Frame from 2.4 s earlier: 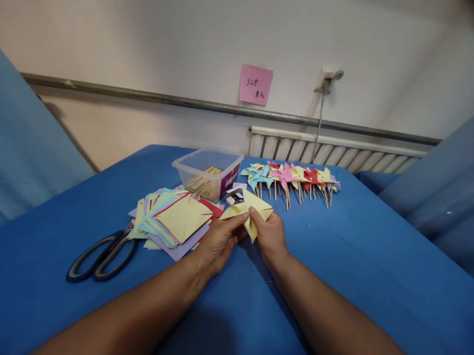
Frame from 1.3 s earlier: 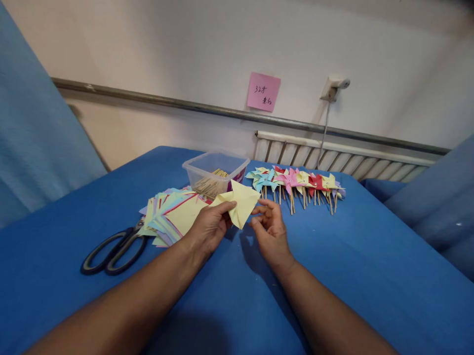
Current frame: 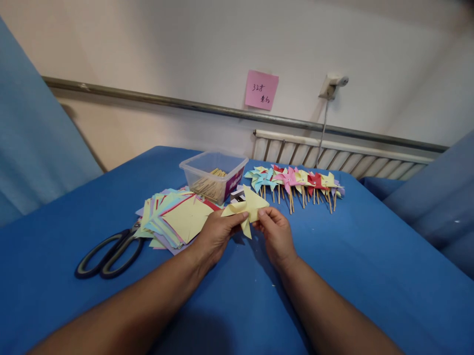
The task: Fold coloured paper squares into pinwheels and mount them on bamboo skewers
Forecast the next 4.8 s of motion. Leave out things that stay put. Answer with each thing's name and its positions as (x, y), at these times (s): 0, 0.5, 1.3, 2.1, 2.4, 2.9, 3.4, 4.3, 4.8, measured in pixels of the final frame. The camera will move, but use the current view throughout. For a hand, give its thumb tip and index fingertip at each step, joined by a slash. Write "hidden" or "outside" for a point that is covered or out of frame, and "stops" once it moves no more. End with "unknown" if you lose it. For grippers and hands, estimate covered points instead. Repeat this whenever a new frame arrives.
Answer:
pale yellow slit paper square: (249, 209) (250, 213) (251, 214) (252, 216) (251, 217) (250, 217) (251, 219) (243, 206) (244, 210)
left hand: (251, 213)/(252, 206) (255, 218)/(254, 212) (243, 201)/(251, 206) (250, 208)/(250, 219) (249, 206)/(248, 219) (249, 206)/(247, 220) (251, 221)/(244, 224) (246, 209)/(241, 211) (248, 212)/(243, 214)
right hand: (261, 210)/(259, 216) (255, 213)/(258, 215) (259, 211)/(262, 208) (256, 214)/(259, 211) (256, 215)/(257, 212) (253, 216)/(257, 214) (253, 217)/(258, 214) (245, 225)/(244, 226) (252, 219)/(252, 221)

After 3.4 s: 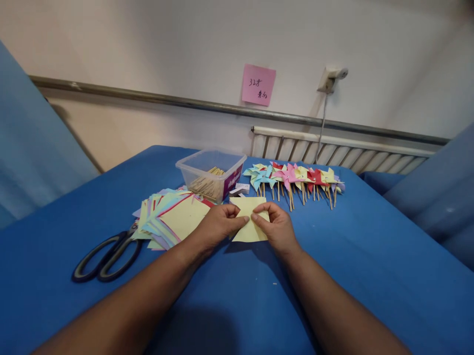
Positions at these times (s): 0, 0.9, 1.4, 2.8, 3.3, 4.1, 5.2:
pale yellow slit paper square: (250, 218) (242, 205) (243, 209) (242, 205) (244, 208) (248, 210) (250, 210)
left hand: (250, 220)/(243, 223) (245, 208)/(240, 210) (247, 210)/(242, 213) (244, 204)/(244, 214) (244, 205)/(244, 212) (248, 208)/(246, 219) (251, 210)/(251, 219)
right hand: (252, 216)/(257, 212) (244, 223)/(243, 225) (251, 217)/(251, 219) (250, 218)/(250, 222) (258, 212)/(257, 211) (252, 215)/(253, 219) (255, 214)/(257, 217)

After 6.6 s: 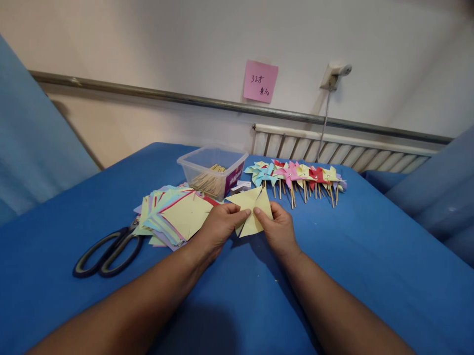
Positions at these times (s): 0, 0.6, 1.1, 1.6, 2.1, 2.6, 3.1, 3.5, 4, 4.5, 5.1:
pale yellow slit paper square: (251, 209) (244, 204) (244, 205) (246, 205) (248, 207) (248, 207) (248, 207) (247, 208) (250, 222) (255, 215) (256, 215)
left hand: (253, 211)/(247, 219) (246, 206)/(242, 208) (247, 213)/(243, 215) (249, 211)/(243, 215) (251, 212)/(243, 218) (252, 212)/(244, 219) (252, 212)/(240, 219) (251, 212)/(241, 219) (249, 225)/(242, 227) (253, 211)/(245, 217) (252, 209)/(248, 212)
right hand: (256, 210)/(255, 208) (255, 220)/(255, 203) (252, 214)/(251, 218) (252, 215)/(253, 219) (252, 215)/(254, 219) (253, 215)/(254, 219) (254, 213)/(255, 219) (252, 214)/(255, 212) (248, 220)/(253, 209) (254, 212)/(256, 204) (254, 212)/(257, 203)

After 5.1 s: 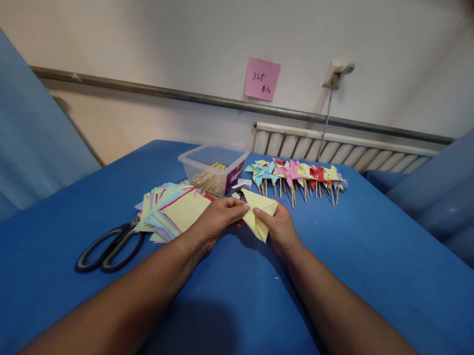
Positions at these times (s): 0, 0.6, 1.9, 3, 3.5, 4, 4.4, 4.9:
pale yellow slit paper square: (256, 213) (248, 207) (249, 208) (251, 211) (252, 213) (250, 211) stops
left hand: (253, 207)/(248, 209) (249, 209)/(243, 210) (249, 208)/(246, 215) (252, 212)/(248, 218) (254, 214)/(249, 220) (253, 212)/(248, 218) (253, 213)/(247, 219) (253, 213)/(251, 216)
right hand: (254, 209)/(258, 201) (267, 201)/(272, 196) (253, 214)/(253, 219) (256, 208)/(260, 201) (261, 204)/(257, 205) (258, 209)/(262, 205) (255, 211)/(254, 214) (255, 211)/(256, 214)

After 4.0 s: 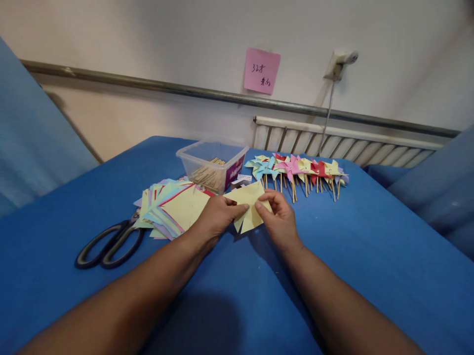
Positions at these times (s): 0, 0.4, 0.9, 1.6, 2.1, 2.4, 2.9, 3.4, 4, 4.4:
pale yellow slit paper square: (250, 206) (249, 205) (249, 204) (242, 199) (244, 198) (245, 201) stops
left hand: (252, 207)/(248, 213) (252, 208)/(246, 215) (252, 209)/(251, 212) (246, 200)/(247, 198) (248, 202)/(247, 202) (249, 204)/(246, 207) (252, 205)/(247, 210) (251, 205)/(248, 208) (252, 208)/(250, 203) (252, 208)/(250, 203)
right hand: (257, 204)/(261, 200) (254, 206)/(253, 210) (255, 207)/(255, 209) (251, 219)/(247, 208) (248, 212)/(248, 212) (251, 209)/(251, 214) stops

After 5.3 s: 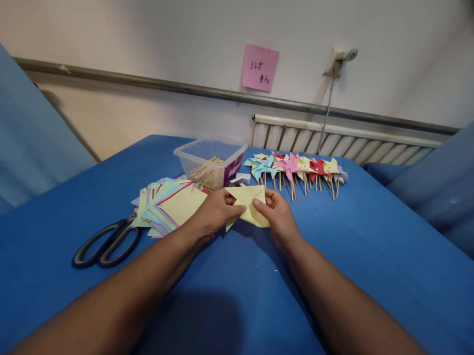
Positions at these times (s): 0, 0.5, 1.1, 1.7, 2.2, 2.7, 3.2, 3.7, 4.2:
pale yellow slit paper square: (249, 205) (253, 207) (252, 204) (237, 191) (246, 199) (248, 201) stops
left hand: (252, 209)/(250, 201) (251, 208)/(244, 193) (256, 206)/(256, 203) (235, 193)/(237, 186) (247, 203)/(244, 206) (251, 205)/(250, 202) (250, 204)/(250, 200) (251, 208)/(251, 201) (251, 208)/(251, 202)
right hand: (253, 201)/(258, 192) (250, 204)/(256, 196) (253, 201)/(259, 196) (241, 218)/(240, 199) (247, 204)/(252, 211) (248, 204)/(254, 212) (248, 207)/(252, 211) stops

